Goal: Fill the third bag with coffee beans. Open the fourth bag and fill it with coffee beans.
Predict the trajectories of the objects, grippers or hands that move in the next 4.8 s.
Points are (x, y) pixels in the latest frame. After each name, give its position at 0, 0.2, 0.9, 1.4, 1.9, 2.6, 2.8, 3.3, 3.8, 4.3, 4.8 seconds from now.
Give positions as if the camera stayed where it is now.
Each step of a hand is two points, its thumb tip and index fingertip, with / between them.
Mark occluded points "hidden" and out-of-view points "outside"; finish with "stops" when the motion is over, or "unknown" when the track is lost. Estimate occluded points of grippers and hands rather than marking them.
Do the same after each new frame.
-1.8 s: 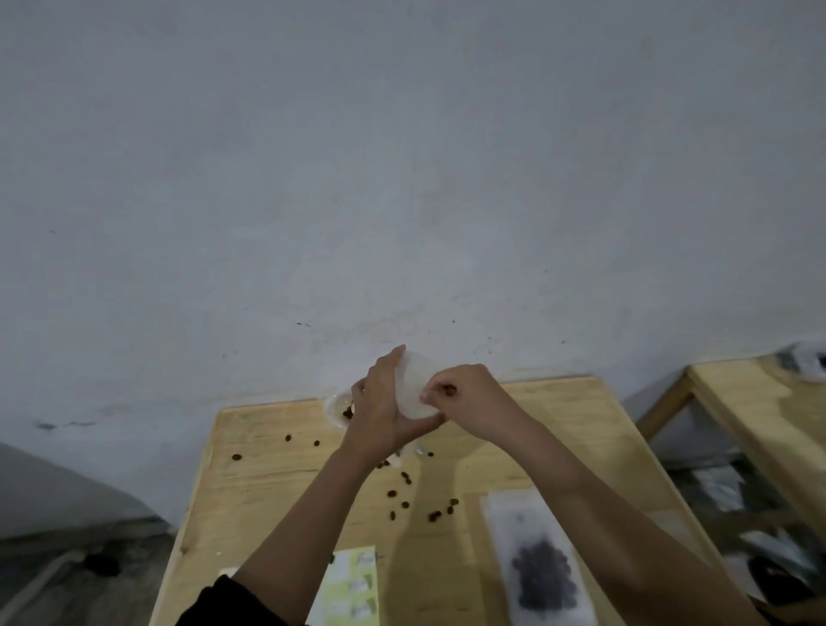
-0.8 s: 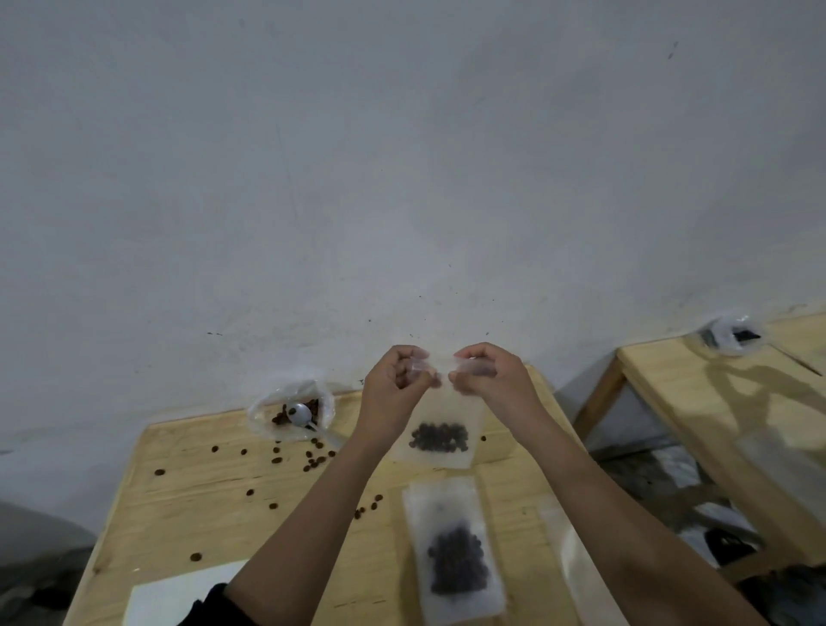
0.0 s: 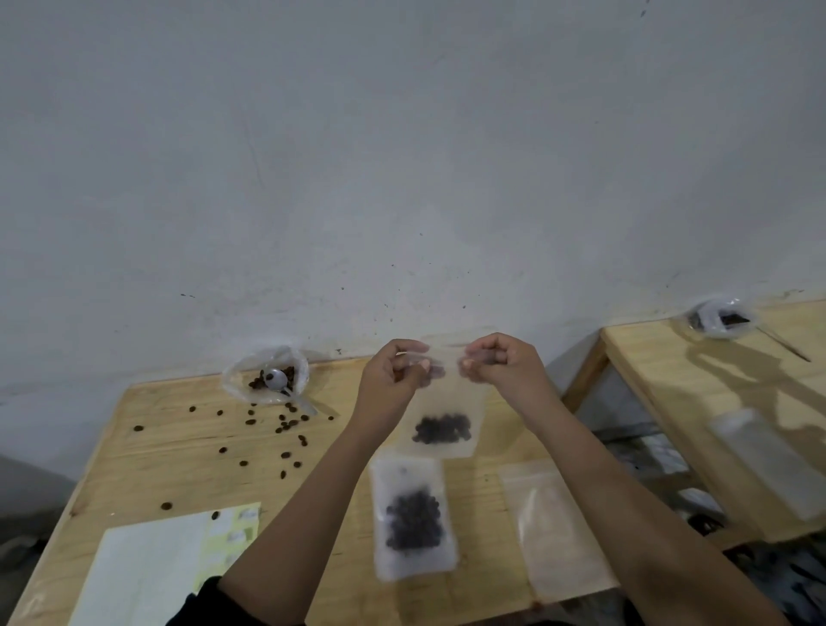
frosted zip pouch with coffee beans: (443, 403) (437, 409) (416, 465) (414, 504) (412, 514) stops
frosted zip pouch: (555, 532) (555, 532) (555, 532) (555, 532) (555, 532) (545, 522) (549, 512) (502, 434) (275, 374) (162, 344) (152, 344)
left hand: (426, 364)/(426, 352) (433, 371)/(428, 360) (385, 410)/(390, 408) (396, 471)/(373, 441) (429, 436)/(419, 415) (524, 523)/(503, 474) (528, 514)/(508, 466) (467, 398)/(464, 386) (270, 353)/(277, 343) (202, 330)/(208, 310) (190, 327)/(201, 308)
right hand: (462, 365)/(467, 355) (454, 370)/(454, 357) (433, 418)/(438, 396) (434, 469)/(442, 442) (477, 462)/(482, 440) (563, 517)/(569, 504) (571, 500)/(571, 494) (509, 395)/(502, 383) (297, 339)/(301, 336) (196, 307)/(207, 306) (199, 311)/(204, 310)

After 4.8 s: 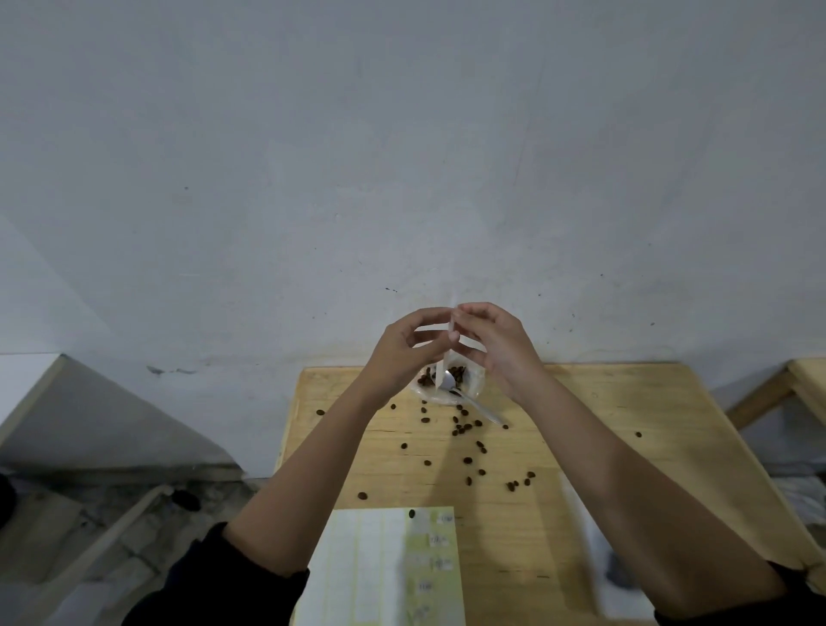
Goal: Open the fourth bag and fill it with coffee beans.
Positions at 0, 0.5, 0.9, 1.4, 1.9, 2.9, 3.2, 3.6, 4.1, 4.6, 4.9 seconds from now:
frosted zip pouch: (445, 348) (431, 349) (441, 365) (445, 369) (441, 366) (392, 376) (388, 374) (401, 355) (402, 373) (403, 369) (398, 360)
metal spoon: (471, 400) (471, 400) (471, 400) (471, 400) (471, 400) (471, 400) (460, 392) (466, 384) (479, 367) (470, 344) (473, 353)
clear plastic supply bag with rolled rim: (449, 377) (449, 377) (449, 377) (449, 377) (449, 377) (449, 377) (449, 377) (449, 377) (449, 377) (447, 348) (443, 345)
left hand: (456, 331)/(458, 311) (448, 334)/(452, 315) (443, 352)/(456, 333) (432, 345)/(440, 330) (490, 401)/(451, 300) (431, 408)/(406, 352) (429, 406)/(409, 363) (435, 396)/(419, 356) (437, 404)/(420, 361) (437, 392)/(420, 364) (431, 383)/(414, 353)
right hand: (454, 314)/(452, 312) (446, 317)/(446, 314) (454, 337)/(450, 330) (472, 341)/(456, 336) (475, 327)/(467, 328) (470, 362)/(461, 359) (473, 418)/(481, 401) (485, 401)/(483, 397) (490, 363)/(485, 365) (483, 354)/(479, 343) (487, 360)/(481, 350)

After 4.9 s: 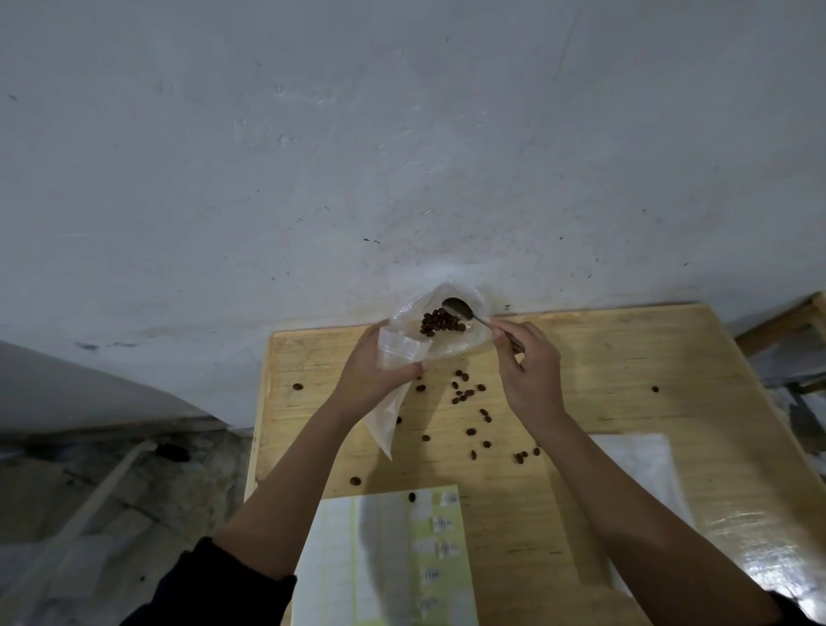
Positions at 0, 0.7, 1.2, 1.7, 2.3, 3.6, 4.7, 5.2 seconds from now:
frosted zip pouch: (394, 385) (403, 398) (398, 395) (395, 404) (397, 396) (398, 402) (411, 405) (398, 403)
metal spoon: (480, 320) (451, 358) (487, 344) (463, 355) (481, 336) (473, 348) (497, 310) (474, 329)
left hand: (429, 361)/(407, 324) (441, 381)/(417, 326) (445, 382)/(403, 322) (446, 388)/(404, 325) (441, 385)/(411, 325) (442, 392)/(410, 332) (446, 384)/(419, 335) (434, 376)/(397, 330)
right hand: (498, 329)/(490, 316) (472, 365)/(465, 362) (517, 347)/(505, 347) (486, 342)/(475, 345) (488, 343)/(480, 331) (503, 358)/(492, 352) (509, 338)/(505, 314) (493, 344)/(487, 323)

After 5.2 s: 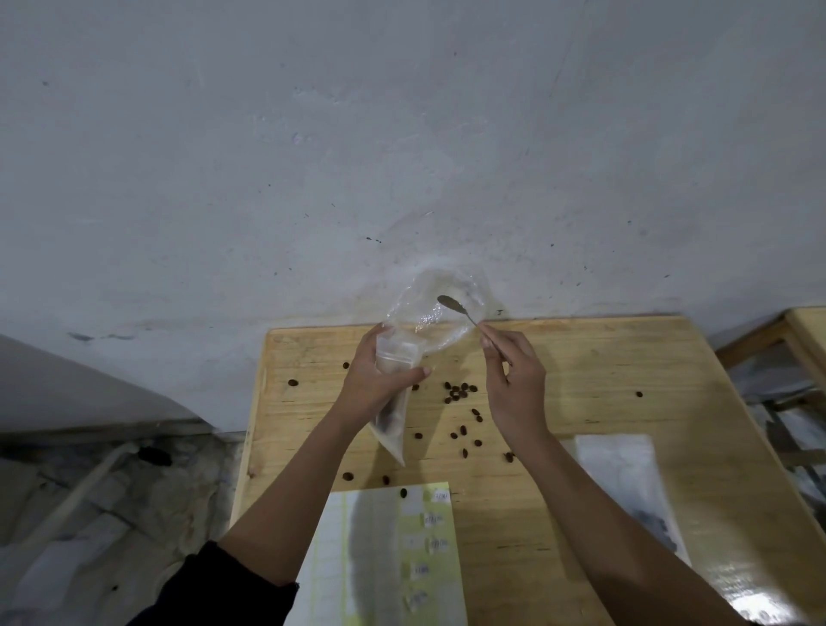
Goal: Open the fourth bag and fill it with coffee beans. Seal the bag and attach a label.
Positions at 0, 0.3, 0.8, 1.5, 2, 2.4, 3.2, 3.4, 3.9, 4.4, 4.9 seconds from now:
frosted zip pouch: (394, 398) (398, 393) (393, 394) (384, 388) (391, 388) (389, 389) (383, 395) (375, 367) (397, 368) (431, 365) (481, 365)
metal spoon: (471, 321) (473, 303) (471, 341) (459, 348) (457, 333) (498, 337) (539, 335) (572, 332) (538, 353) (536, 356) (540, 377)
clear plastic supply bag with rolled rim: (436, 310) (445, 306) (452, 329) stops
left hand: (429, 371)/(394, 327) (430, 368)/(402, 325) (435, 384)/(413, 324) (427, 379)/(403, 323) (432, 365)/(404, 309) (436, 380)/(409, 323) (424, 383)/(389, 325) (410, 358)/(357, 305) (429, 361)/(371, 318) (464, 361)/(406, 314) (517, 373)/(451, 316)
right hand: (487, 340)/(482, 321) (489, 335)/(485, 309) (492, 344)/(481, 339) (490, 358)/(480, 353) (486, 327)/(472, 326) (529, 336)/(512, 334) (567, 344)/(560, 337) (590, 345)/(584, 337) (547, 381)/(541, 371) (540, 387)/(535, 372) (503, 350)/(493, 337)

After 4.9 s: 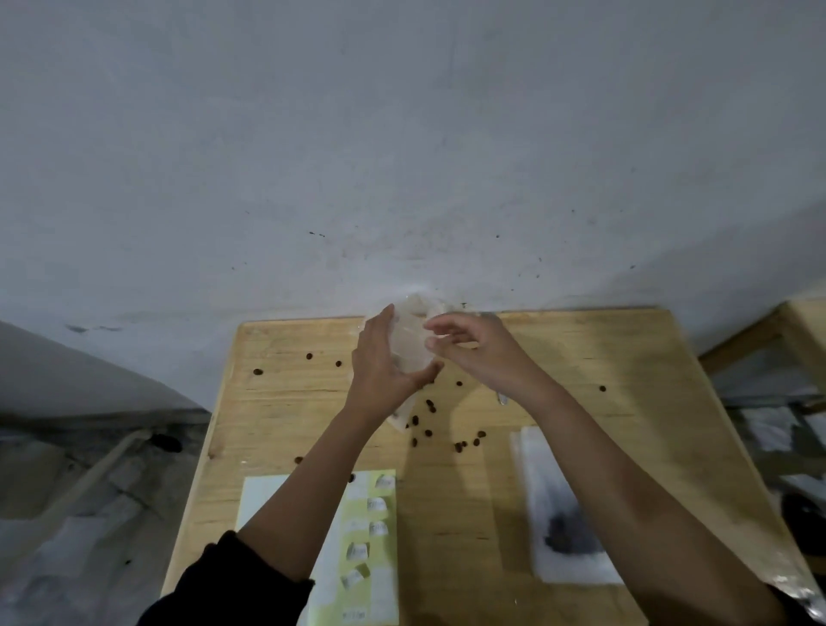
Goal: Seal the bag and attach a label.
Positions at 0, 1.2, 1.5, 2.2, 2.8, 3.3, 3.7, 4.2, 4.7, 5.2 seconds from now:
frosted zip pouch: (410, 354) (489, 475) (457, 506) (257, 466) (242, 462) (252, 460) (261, 452) (243, 452) (228, 436) (171, 412)
small white sticker label: (385, 483) (385, 483) (385, 483) (385, 483) (384, 482) (364, 425) (306, 397) (285, 398) (263, 389) (190, 376)
left hand: (446, 363)/(392, 307) (453, 375)/(445, 364) (411, 399)/(403, 383) (282, 398)/(237, 341) (255, 422)/(250, 399) (278, 415)/(281, 390) (304, 402)/(301, 372) (290, 402)/(289, 373) (257, 393)/(251, 362) (177, 396)/(170, 374)
right hand: (425, 338)/(421, 326) (481, 377)/(481, 363) (439, 398)/(445, 391) (314, 376)/(321, 364) (384, 485)/(377, 474) (365, 414)/(362, 410) (313, 387)/(315, 383) (294, 390)/(303, 384) (293, 376)/(309, 357) (231, 376)/(235, 355)

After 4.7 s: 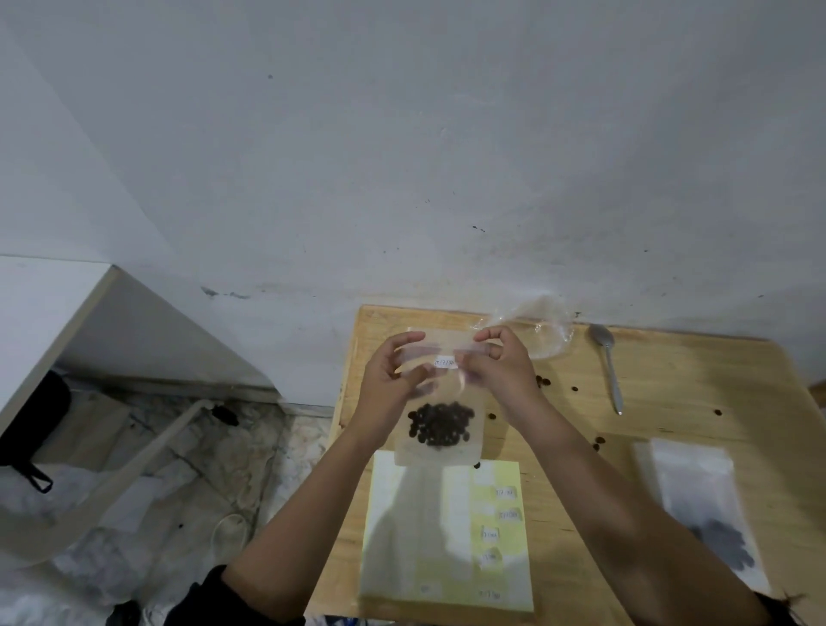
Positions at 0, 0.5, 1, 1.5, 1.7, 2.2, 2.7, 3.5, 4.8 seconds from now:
frosted zip pouch with coffee beans: (705, 514) (705, 514) (705, 514) (705, 514) (705, 514) (705, 514) (705, 514) (705, 514) (514, 421)
frosted zip pouch: (441, 399) (349, 380) (361, 373) (387, 360) (386, 362) (386, 361) (390, 355) stops
small white sticker label: (445, 363) (351, 348) (364, 342) (388, 330) (385, 333) (389, 335) (389, 326) stops
left hand: (431, 367)/(425, 338) (327, 363)/(320, 342) (341, 358)/(333, 338) (364, 345)/(364, 329) (364, 355)/(369, 336) (373, 354)/(379, 336) (380, 342)/(379, 317) (569, 356)/(564, 342) (510, 392)/(517, 374)
right hand: (455, 356)/(473, 341) (372, 351)/(378, 332) (384, 342)/(389, 327) (406, 342)/(412, 318) (402, 347)/(401, 325) (404, 347)/(399, 327) (406, 339)/(402, 316) (610, 376)/(609, 359) (573, 431)/(574, 422)

